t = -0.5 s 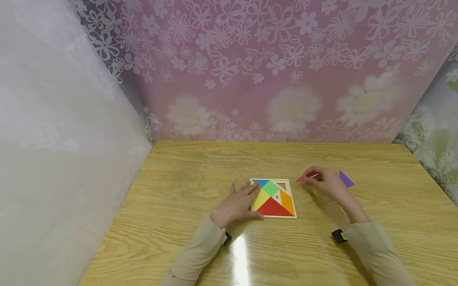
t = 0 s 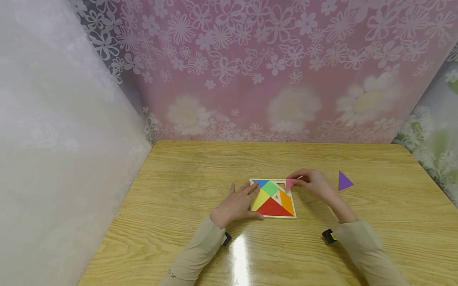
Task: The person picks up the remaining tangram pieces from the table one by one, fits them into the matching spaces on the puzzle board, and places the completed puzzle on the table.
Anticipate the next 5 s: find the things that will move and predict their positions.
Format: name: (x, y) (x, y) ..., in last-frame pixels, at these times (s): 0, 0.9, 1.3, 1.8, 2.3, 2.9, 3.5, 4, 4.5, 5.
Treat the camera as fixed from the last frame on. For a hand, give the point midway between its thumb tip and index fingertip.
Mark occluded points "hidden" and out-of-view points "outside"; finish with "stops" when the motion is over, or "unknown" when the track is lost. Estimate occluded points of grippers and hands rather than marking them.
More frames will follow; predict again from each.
small pink triangle piece: (289, 184) (277, 197) stops
purple triangle piece: (344, 181) (344, 181) (344, 181) (344, 181) (344, 181) (343, 177) (342, 174) (342, 185) (324, 179) (299, 175)
right hand: (295, 180) (279, 193) (278, 192) (283, 182) (300, 164) (330, 163) (345, 178) (345, 184) (329, 174) (304, 171)

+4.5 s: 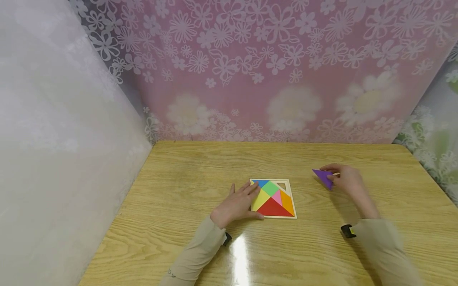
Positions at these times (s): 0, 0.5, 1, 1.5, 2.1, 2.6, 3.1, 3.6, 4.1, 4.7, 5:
purple triangle piece: (325, 177) (300, 174) (287, 177) (285, 182) (283, 183) (283, 184) (283, 184) (283, 183) (283, 183) (285, 185) (288, 189)
right hand: (329, 172) (305, 170) (292, 173) (290, 178) (285, 180) (285, 182) (288, 182) (287, 182) (290, 194) (293, 201) (296, 206)

